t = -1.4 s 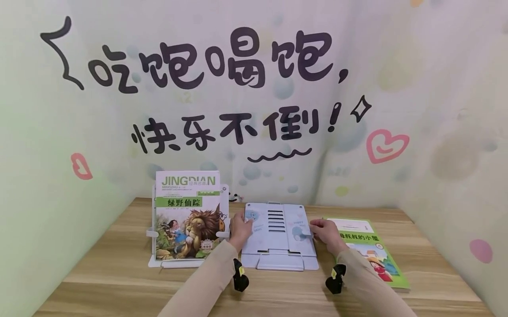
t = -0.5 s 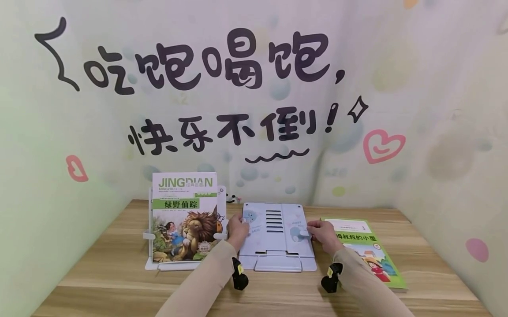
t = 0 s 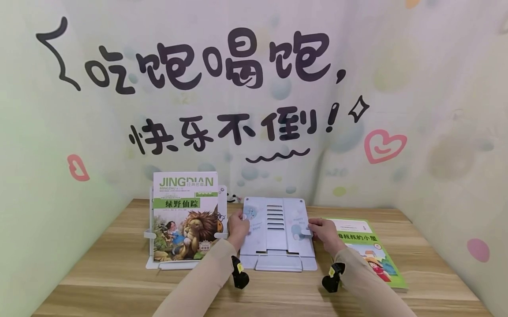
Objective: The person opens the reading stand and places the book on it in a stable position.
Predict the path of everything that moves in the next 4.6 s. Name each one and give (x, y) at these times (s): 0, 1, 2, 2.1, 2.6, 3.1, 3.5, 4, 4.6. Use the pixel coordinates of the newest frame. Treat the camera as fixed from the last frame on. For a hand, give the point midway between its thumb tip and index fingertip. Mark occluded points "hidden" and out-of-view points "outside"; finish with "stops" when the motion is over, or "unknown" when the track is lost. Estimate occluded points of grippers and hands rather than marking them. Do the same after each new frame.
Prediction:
light blue folding reading stand: (276, 232) (277, 228) (279, 227) (279, 228) (281, 229) (283, 233) (283, 235) (284, 241) (279, 251)
left hand: (243, 216) (244, 210) (245, 206) (246, 202) (283, 188) (306, 194) (308, 198) (307, 209) (299, 226)
right hand: (307, 224) (310, 219) (314, 220) (315, 220) (317, 222) (319, 227) (326, 231) (325, 228) (315, 234)

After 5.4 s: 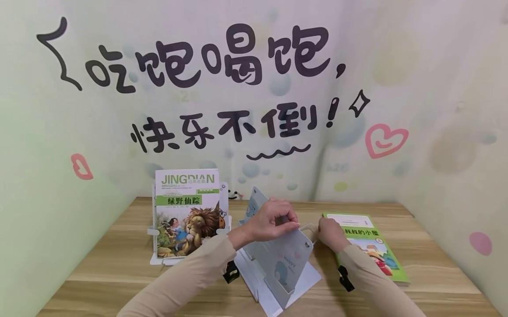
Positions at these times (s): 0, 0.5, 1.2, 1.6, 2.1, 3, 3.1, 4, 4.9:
light blue folding reading stand: (277, 247) (278, 243) (267, 242) (267, 241) (274, 241) (276, 243) (271, 239) (276, 240) (279, 238)
left hand: (295, 226) (289, 217) (272, 212) (275, 213) (293, 217) (299, 221) (299, 221) (289, 190) (275, 196)
right hand: (321, 233) (332, 233) (310, 234) (295, 253) (296, 259) (295, 260) (294, 260) (289, 265) (282, 266)

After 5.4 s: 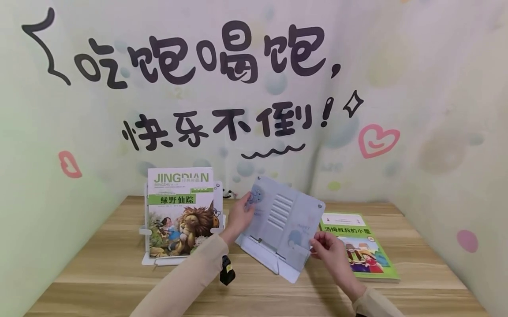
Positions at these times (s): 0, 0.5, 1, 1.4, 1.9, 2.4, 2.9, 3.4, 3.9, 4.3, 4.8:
light blue folding reading stand: (279, 226) (276, 217) (275, 216) (277, 216) stops
green book with cartoon people on the cover: (356, 244) (356, 244) (356, 244) (356, 244) (356, 244) (356, 244) (356, 245) (362, 244) (337, 211) (292, 182) (279, 185)
left hand: (251, 198) (243, 208) (244, 209) (245, 209) (260, 210) (320, 249) (332, 252) (337, 260) (305, 226) (261, 195) (251, 196)
right hand: (310, 240) (311, 215) (309, 210) (310, 212) (340, 217) (382, 249) (381, 252) (381, 254) (358, 224) (317, 195) (304, 195)

